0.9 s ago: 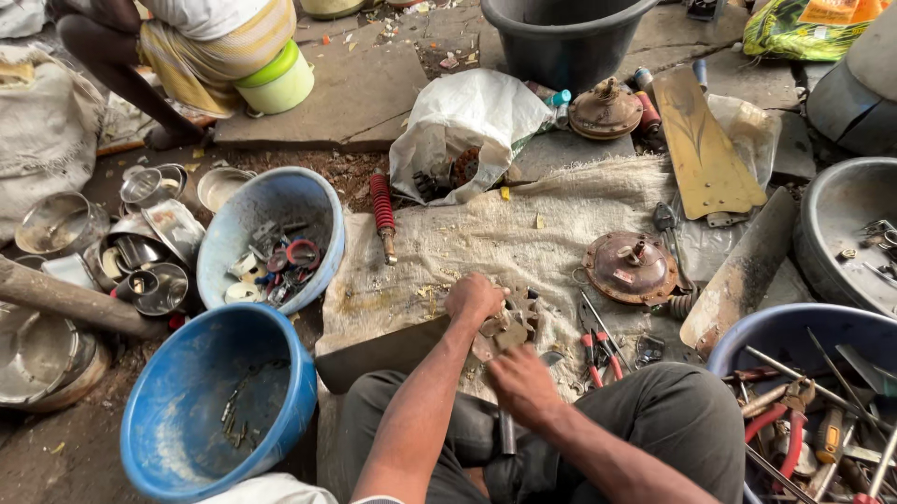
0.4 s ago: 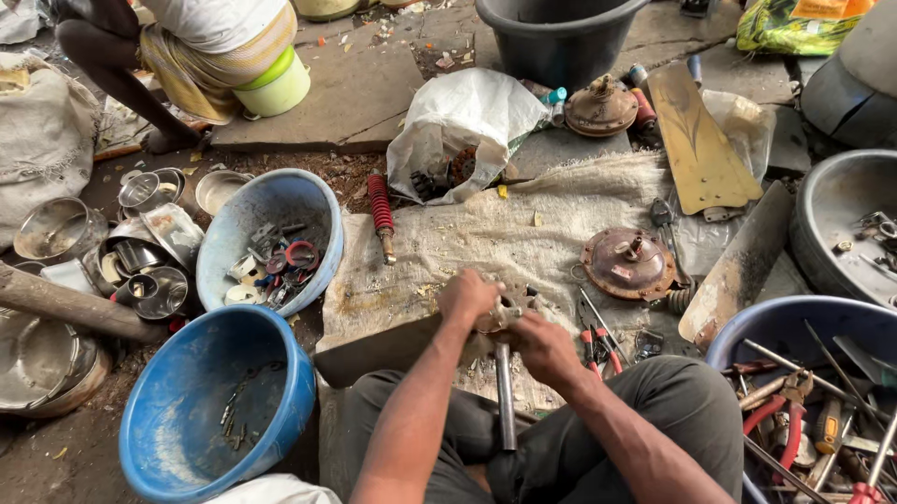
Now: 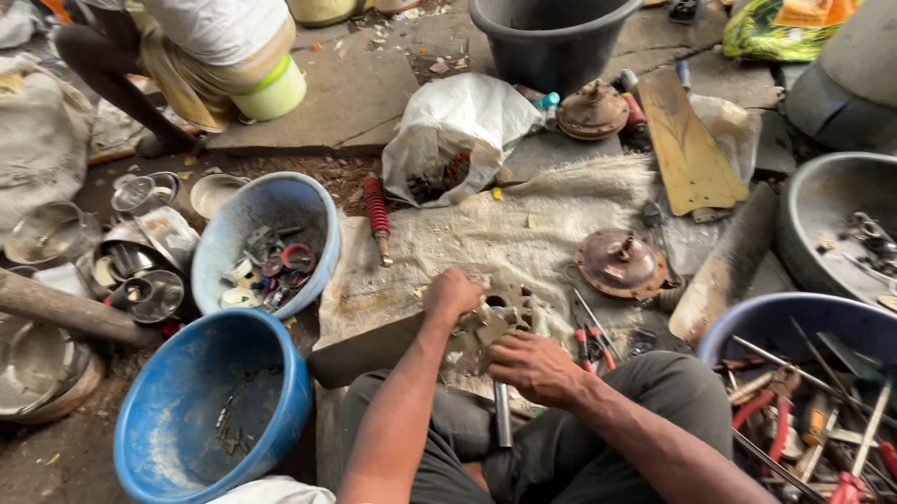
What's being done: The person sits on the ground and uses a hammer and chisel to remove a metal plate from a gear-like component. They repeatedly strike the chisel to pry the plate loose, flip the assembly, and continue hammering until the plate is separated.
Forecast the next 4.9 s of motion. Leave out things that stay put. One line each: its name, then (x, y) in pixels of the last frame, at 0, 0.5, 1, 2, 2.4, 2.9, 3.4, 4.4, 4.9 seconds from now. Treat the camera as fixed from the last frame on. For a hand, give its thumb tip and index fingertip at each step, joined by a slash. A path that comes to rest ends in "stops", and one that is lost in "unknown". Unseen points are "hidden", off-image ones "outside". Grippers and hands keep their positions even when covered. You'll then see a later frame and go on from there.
olive-tan metal fan blade with a cut-out: (381, 349) (431, 313) (455, 279) (473, 295) (480, 305) (484, 316) (483, 305) (444, 300) (441, 311)
small metal bracket plate: (495, 326) (857, 239) hidden hidden hidden hidden hidden hidden hidden
left hand: (489, 287)/(469, 296) (442, 254)/(435, 250) (408, 224)/(403, 214) (448, 310)/(460, 326) (454, 316)/(458, 331) (456, 313)/(471, 327) (465, 314)/(466, 344) (416, 310)/(417, 312) (423, 313)/(425, 328)
right hand: (508, 363)/(497, 364) (739, 264)/(733, 262) (506, 280)/(492, 293) (499, 270)/(498, 296) (495, 282)/(509, 304) (496, 283)/(515, 294) (498, 291)/(515, 296) (537, 319)/(536, 324) (493, 371)/(499, 382)

